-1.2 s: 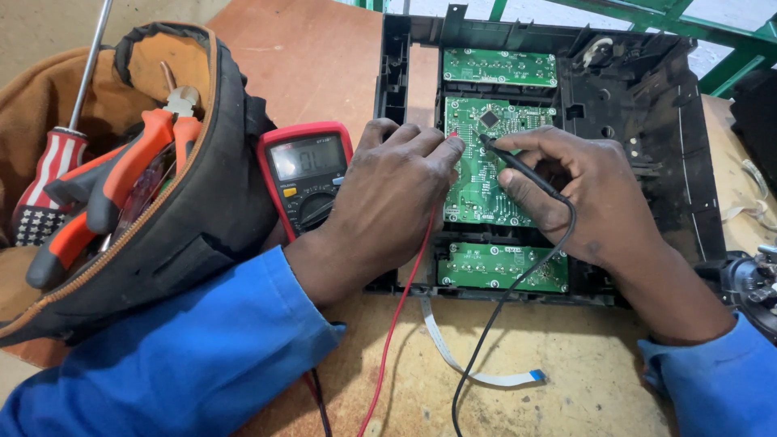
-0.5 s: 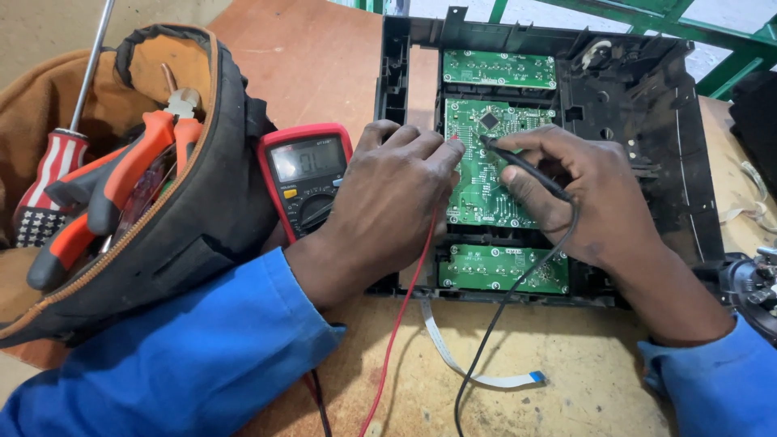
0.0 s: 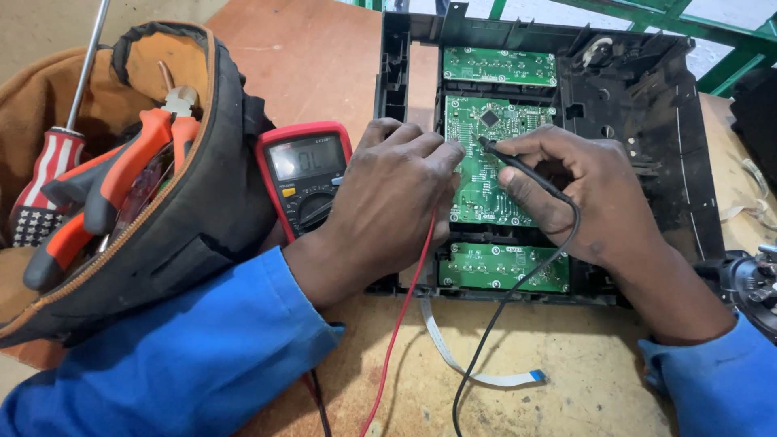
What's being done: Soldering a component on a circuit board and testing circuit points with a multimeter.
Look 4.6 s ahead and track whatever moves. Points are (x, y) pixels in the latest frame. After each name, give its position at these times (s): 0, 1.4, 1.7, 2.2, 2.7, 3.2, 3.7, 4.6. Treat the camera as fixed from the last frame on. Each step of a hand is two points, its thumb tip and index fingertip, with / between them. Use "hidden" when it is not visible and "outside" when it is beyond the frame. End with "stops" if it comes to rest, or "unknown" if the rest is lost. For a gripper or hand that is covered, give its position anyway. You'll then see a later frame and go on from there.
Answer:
black multimeter test probe: (524, 169) (519, 174) (519, 174) (521, 172) (530, 172) (554, 145) (553, 144) (533, 129)
red multimeter test probe: (443, 182) (444, 182) (444, 181) (443, 180) (444, 181) (444, 182) (448, 187) (459, 192)
left hand: (452, 174)/(452, 170) (444, 185)/(450, 174) (446, 180)/(451, 173) (448, 178)/(456, 168) (446, 180)/(453, 172) (448, 181)/(454, 170) (457, 177)/(454, 170) (439, 166)/(477, 134)
right hand: (503, 174)/(497, 152) (497, 183)/(493, 154) (497, 184)/(493, 153) (500, 176)/(497, 152) (506, 174)/(504, 161) (530, 142)/(521, 129) (522, 143)/(522, 132) (519, 146)/(531, 144)

